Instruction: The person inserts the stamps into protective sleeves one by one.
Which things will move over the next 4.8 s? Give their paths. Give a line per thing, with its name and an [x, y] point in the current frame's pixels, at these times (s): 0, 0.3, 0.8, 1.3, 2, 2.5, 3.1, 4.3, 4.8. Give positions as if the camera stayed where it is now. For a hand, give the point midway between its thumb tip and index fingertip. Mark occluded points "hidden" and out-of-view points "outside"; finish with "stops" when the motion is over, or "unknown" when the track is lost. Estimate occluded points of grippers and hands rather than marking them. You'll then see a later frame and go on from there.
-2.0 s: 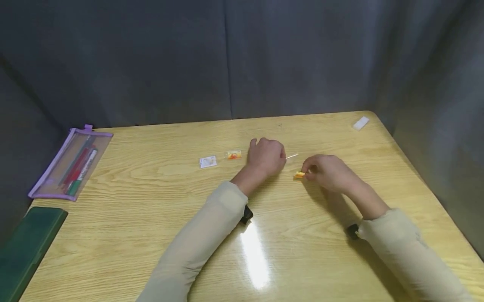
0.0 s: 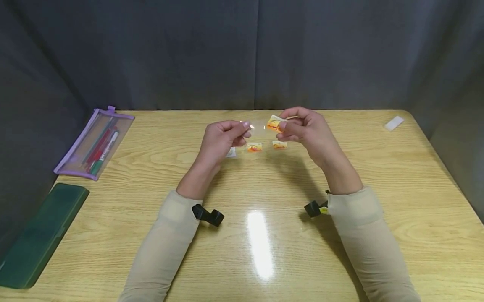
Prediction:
orange and yellow stamp: [275, 124] [276, 124] [275, 124] [275, 123] [276, 124] [272, 130] [268, 129] [267, 131] [267, 132]
left hand: [251, 127] [252, 127] [251, 127] [251, 127] [250, 127] [251, 126] [254, 128] [258, 131] [260, 133]

